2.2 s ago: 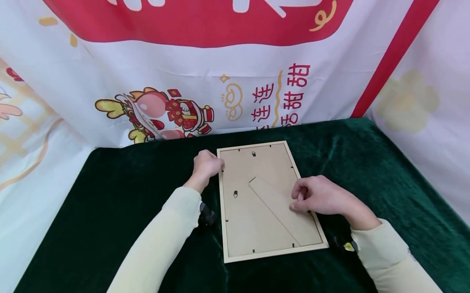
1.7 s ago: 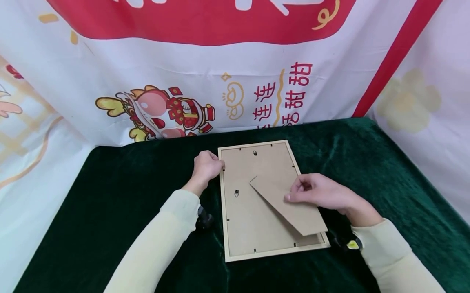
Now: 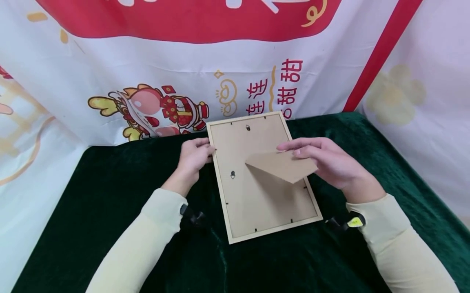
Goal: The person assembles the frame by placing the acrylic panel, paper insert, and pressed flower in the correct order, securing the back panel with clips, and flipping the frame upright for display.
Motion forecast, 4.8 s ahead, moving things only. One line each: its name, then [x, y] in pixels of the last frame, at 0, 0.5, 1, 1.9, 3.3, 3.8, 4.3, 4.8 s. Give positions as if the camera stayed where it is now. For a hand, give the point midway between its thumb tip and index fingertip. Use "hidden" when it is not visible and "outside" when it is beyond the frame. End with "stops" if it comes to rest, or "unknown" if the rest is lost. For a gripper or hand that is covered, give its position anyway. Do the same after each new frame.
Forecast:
wooden picture frame with stand: [260, 176] [246, 158] [237, 138] [229, 127] [240, 130] [239, 130] [240, 129] [244, 128]
left hand: [210, 143] [192, 123] [182, 109] [175, 115] [189, 142] [190, 143] [195, 144] [202, 143]
right hand: [282, 149] [284, 148] [291, 149] [280, 156] [272, 171] [283, 141] [294, 79] [296, 75]

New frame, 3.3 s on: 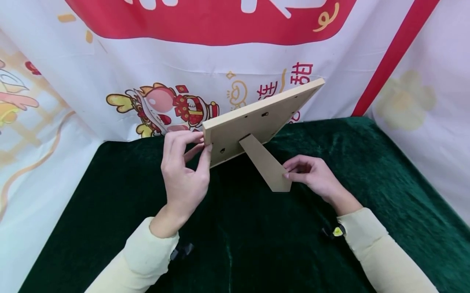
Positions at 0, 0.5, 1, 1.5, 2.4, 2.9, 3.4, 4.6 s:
wooden picture frame with stand: [251, 129] [251, 128] [252, 127] [256, 126] [273, 121] [268, 129] [268, 129] [271, 137]
left hand: [203, 138] [204, 139] [209, 140] [217, 138] [272, 150] [248, 169] [262, 174] [284, 177]
right hand: [280, 170] [293, 141] [306, 80] [307, 77] [296, 68] [296, 70] [289, 68] [276, 75]

